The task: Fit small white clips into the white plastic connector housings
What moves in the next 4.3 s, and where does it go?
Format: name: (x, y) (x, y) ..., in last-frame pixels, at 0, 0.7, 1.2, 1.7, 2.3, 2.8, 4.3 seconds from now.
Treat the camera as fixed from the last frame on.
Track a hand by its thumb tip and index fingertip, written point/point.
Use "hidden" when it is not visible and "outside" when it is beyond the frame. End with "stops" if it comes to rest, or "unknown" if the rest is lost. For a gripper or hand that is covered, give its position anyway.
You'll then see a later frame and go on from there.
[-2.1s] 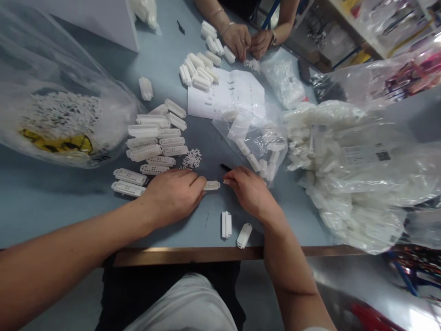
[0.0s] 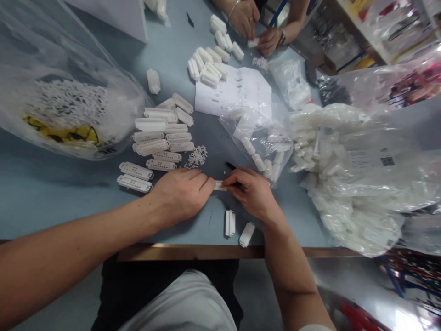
white plastic connector housing: (218, 185) (217, 185) (216, 183) (217, 184) (216, 184) (222, 182) (216, 175)
left hand: (207, 186)/(205, 189) (206, 186)/(203, 187) (207, 186)/(202, 187) (207, 186)/(202, 186) (208, 186)/(201, 187) (199, 165)/(194, 166) (196, 160)/(196, 160)
right hand: (227, 184)/(224, 188) (227, 170)/(222, 174) (228, 177)/(223, 182) (226, 179)/(221, 182) (224, 189)/(219, 180) (233, 183)/(232, 185) (213, 172)/(214, 160)

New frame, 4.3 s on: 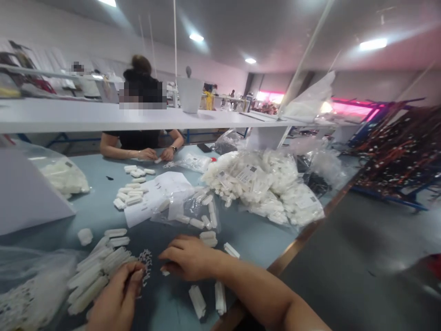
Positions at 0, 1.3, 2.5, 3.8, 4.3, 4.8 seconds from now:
white plastic connector housing: (166, 270) (177, 269) (178, 277) hidden hidden (176, 270)
left hand: (143, 273)/(145, 272) (166, 274)/(168, 278) (175, 280)/(170, 285) (162, 270)/(169, 264) (166, 272)/(176, 262) (172, 282)/(168, 272)
right hand: (161, 271)/(160, 258) (183, 260)/(178, 264) (179, 273)/(178, 274) (171, 268)/(165, 272) (171, 269)/(167, 275) (183, 257)/(176, 262)

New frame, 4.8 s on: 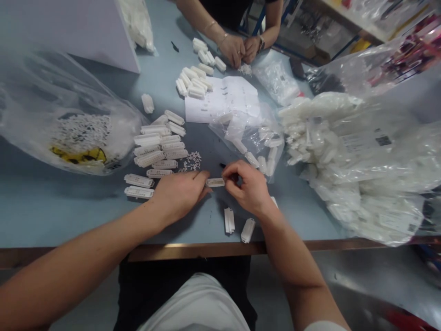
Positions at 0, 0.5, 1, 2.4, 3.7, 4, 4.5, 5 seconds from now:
white plastic connector housing: (216, 182) (216, 181) (215, 182) (223, 187) hidden hidden (213, 182) (214, 182)
left hand: (208, 188)/(205, 178) (209, 187)/(202, 182) (210, 185)/(204, 182) (211, 192)/(214, 183) (214, 170)/(213, 185) (213, 172)/(216, 182) (207, 181)/(204, 175) (207, 186)/(201, 181)
right hand: (229, 177)/(222, 177) (223, 176)/(215, 179) (217, 182)/(212, 183) (217, 191)/(217, 180) (209, 180)/(208, 180) (212, 179)/(210, 182) (229, 172)/(221, 170) (223, 175)/(216, 177)

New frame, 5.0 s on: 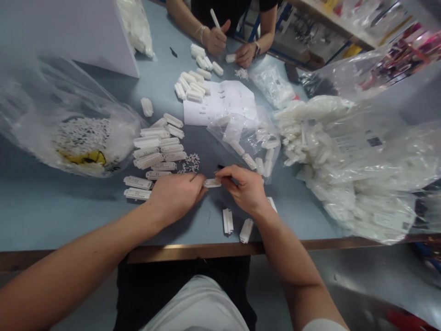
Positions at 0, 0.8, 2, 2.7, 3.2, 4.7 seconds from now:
left hand: (206, 187)/(199, 183) (206, 187)/(203, 186) (198, 174)/(207, 170) (209, 171)/(211, 180) (214, 176)/(211, 189) (206, 188)/(199, 182)
right hand: (221, 176)/(214, 178) (216, 186)/(217, 189) (222, 172)/(220, 166) (211, 185)/(202, 184) (210, 184)/(210, 187) (223, 177)/(219, 180)

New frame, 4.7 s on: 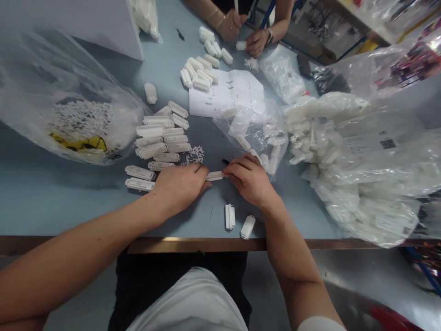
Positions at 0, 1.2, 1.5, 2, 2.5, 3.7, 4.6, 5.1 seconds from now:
left hand: (209, 182)/(202, 176) (209, 182)/(201, 175) (212, 180)/(204, 169) (209, 164)/(216, 171) (223, 165)/(213, 184) (207, 182)/(201, 174) (209, 182)/(201, 179) (212, 180)/(206, 166)
right hand: (227, 171)/(222, 175) (226, 178)/(221, 180) (230, 177)/(222, 174) (229, 172)/(218, 167) (212, 177)/(216, 176) (225, 173)/(222, 176) (228, 181)/(224, 181) (229, 178)/(221, 174)

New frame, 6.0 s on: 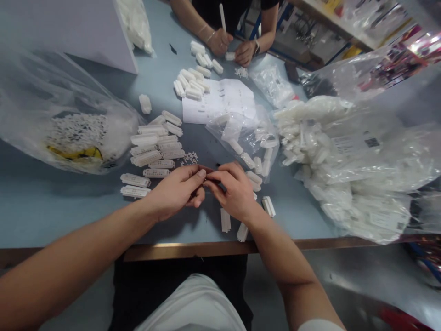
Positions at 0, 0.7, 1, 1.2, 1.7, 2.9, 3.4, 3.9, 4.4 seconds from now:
left hand: (210, 170)/(213, 179) (203, 174)/(202, 176) (202, 186)/(196, 173) (202, 188)/(196, 179) (204, 188)/(196, 183) (201, 172)/(205, 170) (209, 175)/(216, 176) (207, 168)/(213, 170) (204, 187)/(196, 176)
right hand: (208, 179)/(206, 178) (232, 175)/(226, 174) (222, 180)/(220, 181) (219, 180)/(217, 181) (220, 181)/(217, 183) (224, 175)/(215, 173) (208, 180)/(205, 179) (221, 179)/(215, 182) (227, 174)/(221, 176)

